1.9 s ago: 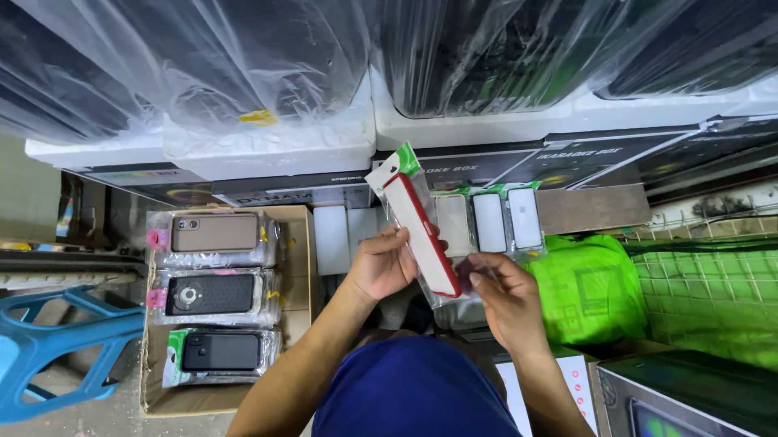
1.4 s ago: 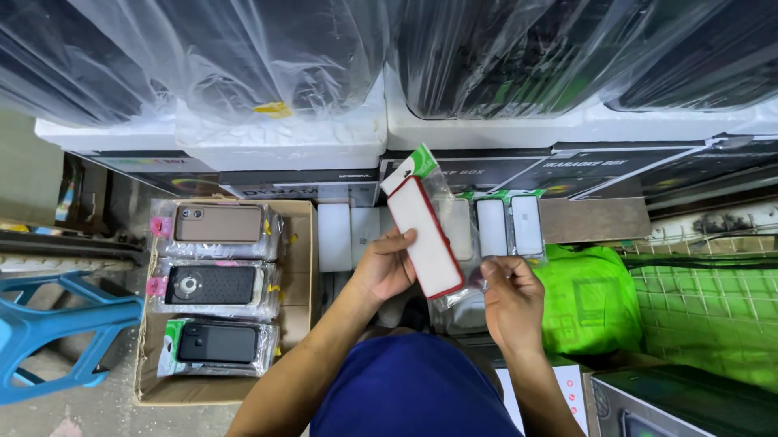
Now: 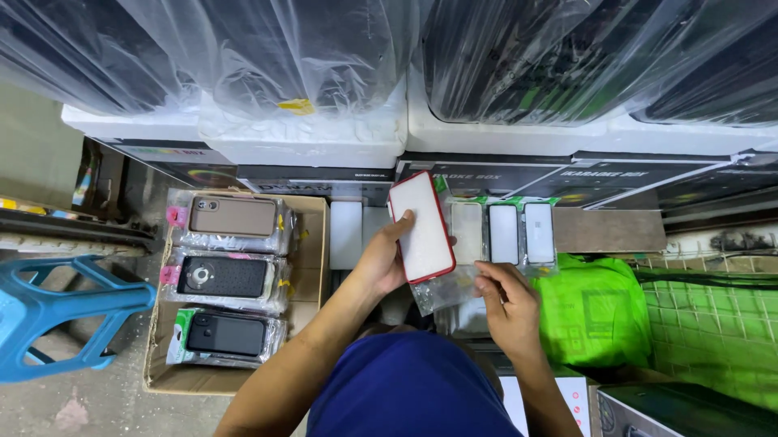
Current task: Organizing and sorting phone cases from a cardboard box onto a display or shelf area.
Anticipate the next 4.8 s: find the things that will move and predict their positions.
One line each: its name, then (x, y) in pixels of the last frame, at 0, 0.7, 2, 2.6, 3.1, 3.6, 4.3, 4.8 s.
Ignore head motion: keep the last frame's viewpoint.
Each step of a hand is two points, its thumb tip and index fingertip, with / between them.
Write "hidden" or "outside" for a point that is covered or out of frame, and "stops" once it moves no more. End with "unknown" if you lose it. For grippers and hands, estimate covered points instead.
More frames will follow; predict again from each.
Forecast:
red-rimmed phone case in plastic sleeve: (422, 227) (427, 242) (436, 234) (434, 235) (452, 257) (470, 270) (528, 231) (524, 216)
left hand: (411, 211)/(436, 213) (425, 236)/(426, 228) (447, 238)/(439, 219) (437, 229)/(435, 218) (460, 248)/(462, 236) (487, 258)/(492, 243) (556, 213)/(558, 204) (550, 202)/(552, 194)
right hand: (479, 280)/(478, 264) (464, 294)/(470, 283) (472, 313)/(479, 314) (460, 295)/(470, 304) (465, 311)/(478, 275) (489, 305)/(488, 305) (550, 265)/(555, 254) (577, 244)/(576, 225)

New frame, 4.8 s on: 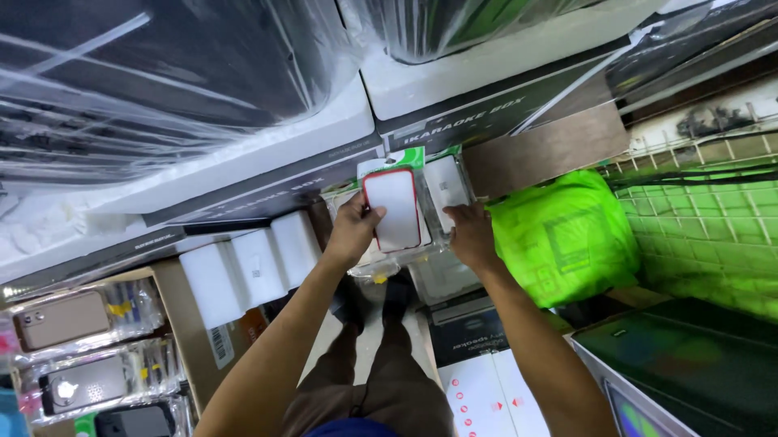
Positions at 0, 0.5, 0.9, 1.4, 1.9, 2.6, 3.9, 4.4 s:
red-rimmed phone case in plastic sleeve: (393, 210) (411, 197) (438, 193) (447, 193) (452, 196) stops
left hand: (384, 209)/(387, 195) (404, 194)/(405, 186) (432, 189)/(429, 188) (440, 189)/(434, 185) (422, 202)/(412, 193) (290, 339)/(286, 333) outside outside
right hand: (453, 230)/(444, 209) (456, 236)/(455, 233) (459, 250)/(467, 236) (458, 246)/(469, 229) (460, 239)/(463, 227) (442, 296)/(441, 295) (305, 349)/(308, 339) (300, 344)/(301, 337)

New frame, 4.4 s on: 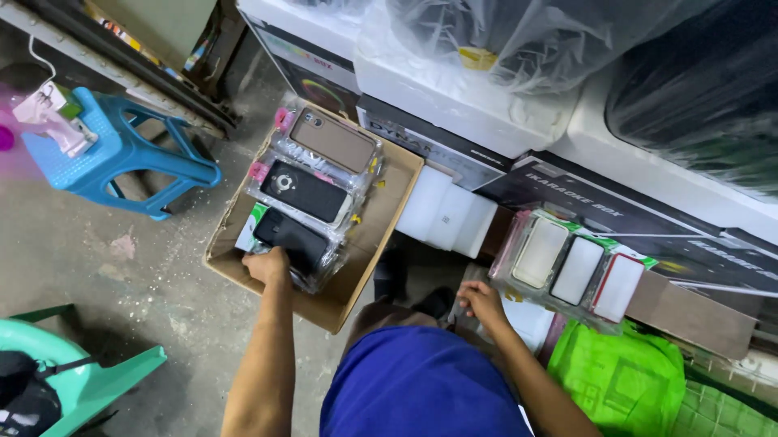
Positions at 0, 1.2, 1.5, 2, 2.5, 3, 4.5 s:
black phone case in plastic sleeve: (291, 240) (370, 247) (386, 234) (436, 230) (438, 226) (375, 219) (401, 230)
white foam insert: (449, 217) (456, 214) (469, 224) (463, 229) (472, 228) (492, 242) (495, 226)
left hand: (276, 244)/(247, 251) (349, 253)/(348, 239) (370, 238)/(372, 227) (435, 230)/(440, 224) (434, 227)/(436, 222) (362, 219)/(364, 210) (390, 228)/(394, 218)
right hand: (463, 288)/(461, 283) (451, 234)/(458, 231) (470, 251)/(476, 245) (478, 260)/(482, 254) (486, 263)/(488, 259) (495, 269)/(497, 267) (498, 242)/(506, 239)

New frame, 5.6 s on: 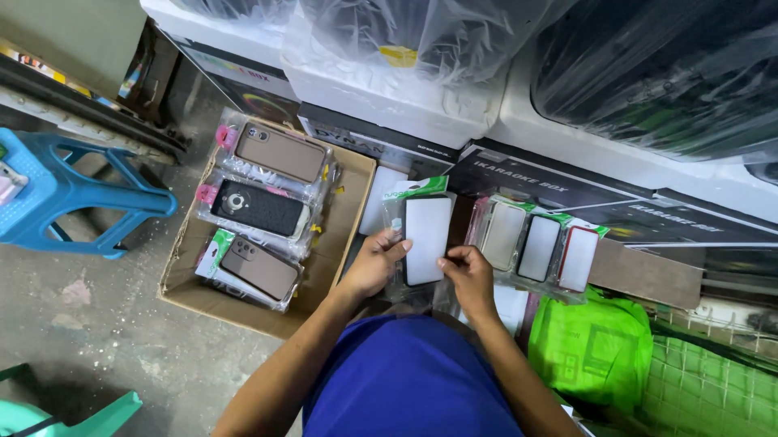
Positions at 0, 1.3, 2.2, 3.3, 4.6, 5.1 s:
black phone case in plastic sleeve: (427, 240) (442, 252) (530, 305) (564, 311) (637, 260) (610, 252)
white foam insert: (428, 240) (442, 252) (530, 305) (564, 311) (637, 260) (610, 252)
left hand: (409, 243)/(415, 240) (433, 236)/(440, 234) (538, 263)/(544, 268) (570, 299)/(575, 290) (588, 281)/(592, 263) (596, 286)/(595, 271)
right hand: (439, 260)/(445, 255) (469, 232)/(472, 214) (547, 300)/(544, 298) (576, 324)/(581, 317) (644, 277)/(643, 273) (623, 270)/(624, 271)

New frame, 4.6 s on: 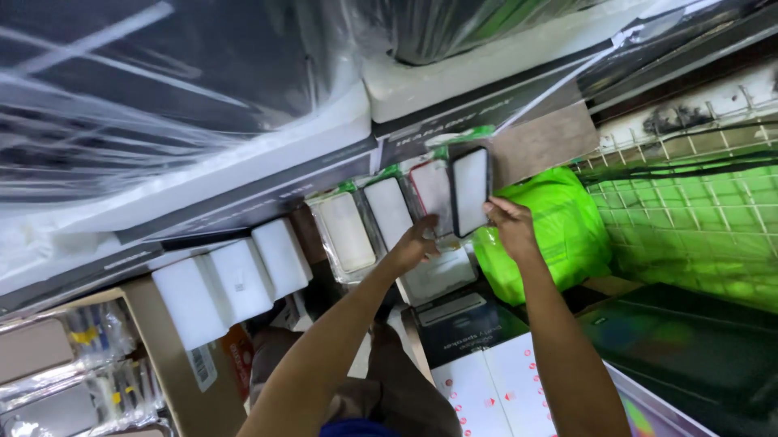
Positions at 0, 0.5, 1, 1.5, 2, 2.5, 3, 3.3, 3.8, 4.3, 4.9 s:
black phone case in plastic sleeve: (470, 191) (449, 194) (447, 192) (446, 191) (444, 190) (446, 190) (441, 196) (438, 192) (441, 192) (442, 192) (444, 202)
white foam insert: (470, 191) (449, 194) (447, 192) (446, 191) (444, 190) (446, 190) (441, 196) (438, 192) (441, 192) (442, 192) (444, 202)
left hand: (435, 245)/(437, 218) (441, 248)/(440, 227) (441, 263)/(437, 226) (441, 262)/(436, 227) (432, 242)/(428, 240) (438, 256)/(441, 254) (442, 255)/(441, 250) (433, 233)/(433, 233) (419, 240)/(420, 241) (404, 254)/(403, 251) (400, 283)/(399, 278)
right hand: (484, 205)/(485, 198) (468, 206)/(475, 203) (466, 202)/(474, 207) (467, 198)/(469, 206) (464, 196)/(469, 206) (466, 195)/(470, 202) (461, 207)/(474, 197) (428, 218)/(464, 188) (428, 221)/(462, 184) (428, 221)/(460, 187) (490, 220)/(495, 219)

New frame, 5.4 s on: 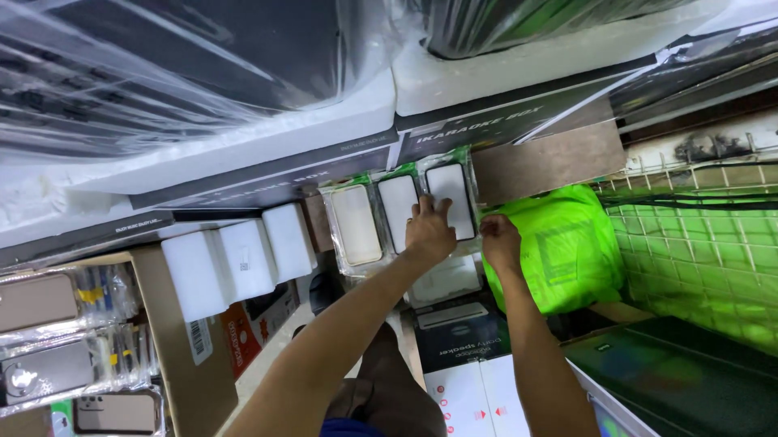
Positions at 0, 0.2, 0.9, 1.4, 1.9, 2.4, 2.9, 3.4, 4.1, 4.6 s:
brown phone case in green-topped sleeve: (115, 413) (115, 413) (115, 413) (115, 413) (115, 413) (115, 413) (115, 413) outside outside outside
left hand: (451, 232)/(448, 200) (461, 257)/(451, 211) (457, 252)/(448, 204) (385, 308)/(380, 275) (342, 334)/(338, 305) (199, 414)/(196, 392) outside outside outside outside
right hand: (486, 224)/(484, 222) (485, 232)/(481, 228) (494, 236)/(494, 228) (493, 239)/(451, 235) (494, 265)/(473, 246) (369, 320)/(367, 321) (314, 335)/(317, 329) (330, 351)/(330, 344) (334, 344)/(335, 337) (331, 339)/(333, 334)

